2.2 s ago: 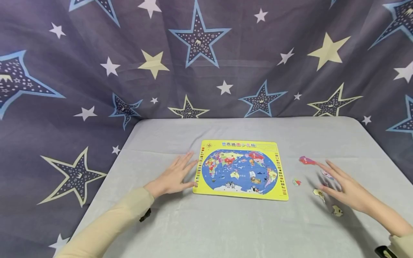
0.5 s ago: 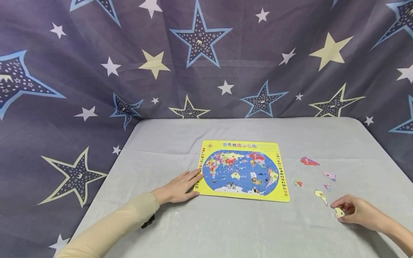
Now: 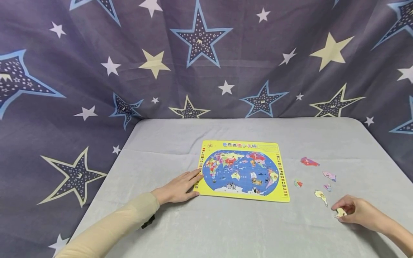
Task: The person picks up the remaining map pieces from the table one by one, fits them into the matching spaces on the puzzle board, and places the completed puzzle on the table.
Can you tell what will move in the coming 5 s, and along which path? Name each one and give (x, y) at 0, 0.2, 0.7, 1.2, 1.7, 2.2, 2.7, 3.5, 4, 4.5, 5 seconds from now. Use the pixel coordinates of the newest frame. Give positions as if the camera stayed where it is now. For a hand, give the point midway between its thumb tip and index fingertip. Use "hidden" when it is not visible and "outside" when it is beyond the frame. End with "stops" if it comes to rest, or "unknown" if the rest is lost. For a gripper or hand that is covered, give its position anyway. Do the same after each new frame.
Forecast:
pale yellow Australia puzzle piece: (341, 212) (341, 212) (330, 206) (311, 193) (292, 184) (277, 178) (263, 172) (242, 171) (237, 173) stops
right hand: (329, 214) (329, 213) (323, 202) (304, 191) (287, 182) (275, 176) (258, 169) (238, 168) (232, 170) stops

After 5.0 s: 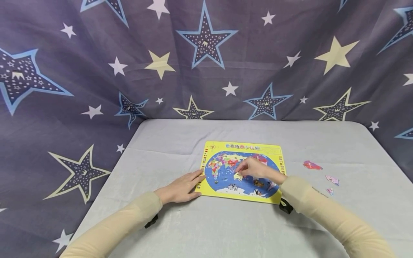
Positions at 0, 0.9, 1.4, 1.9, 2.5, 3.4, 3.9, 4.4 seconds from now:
right hand: (233, 173) (233, 174) (233, 177) (234, 176) (253, 176) (286, 176) (293, 182) (293, 185)

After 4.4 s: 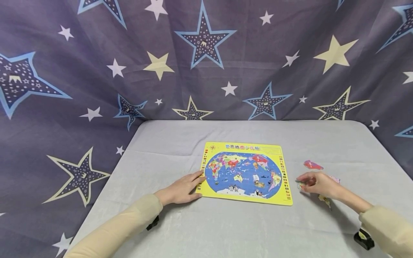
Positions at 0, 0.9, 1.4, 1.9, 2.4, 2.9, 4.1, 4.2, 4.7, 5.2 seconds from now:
small red and green puzzle piece: (302, 187) (302, 187) (301, 187) (300, 186) (297, 182) (287, 178) (254, 172) (251, 171) (240, 169) (228, 170)
right hand: (293, 185) (295, 186) (294, 186) (294, 184) (292, 179) (282, 176) (249, 170) (247, 169) (236, 167) (224, 167)

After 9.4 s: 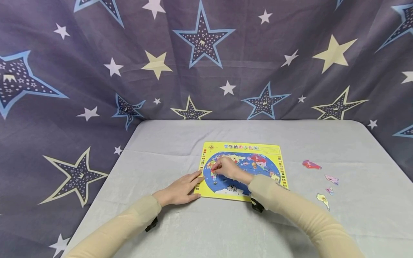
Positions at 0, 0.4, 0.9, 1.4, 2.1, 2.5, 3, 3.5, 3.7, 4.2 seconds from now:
right hand: (208, 171) (208, 173) (208, 172) (209, 172) (218, 168) (234, 169) (265, 170) (292, 173) (302, 177) (321, 185)

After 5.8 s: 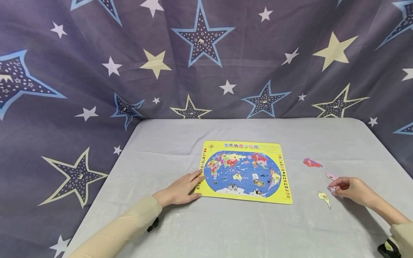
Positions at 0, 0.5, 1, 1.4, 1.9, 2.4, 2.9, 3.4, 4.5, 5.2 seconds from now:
small purple puzzle piece: (332, 189) (333, 189) (330, 187) (318, 183) (297, 179) (279, 176) (266, 173) (254, 171) (227, 174) (217, 175)
right hand: (326, 190) (328, 189) (326, 185) (314, 180) (294, 176) (276, 173) (264, 170) (251, 168) (224, 171) (215, 172)

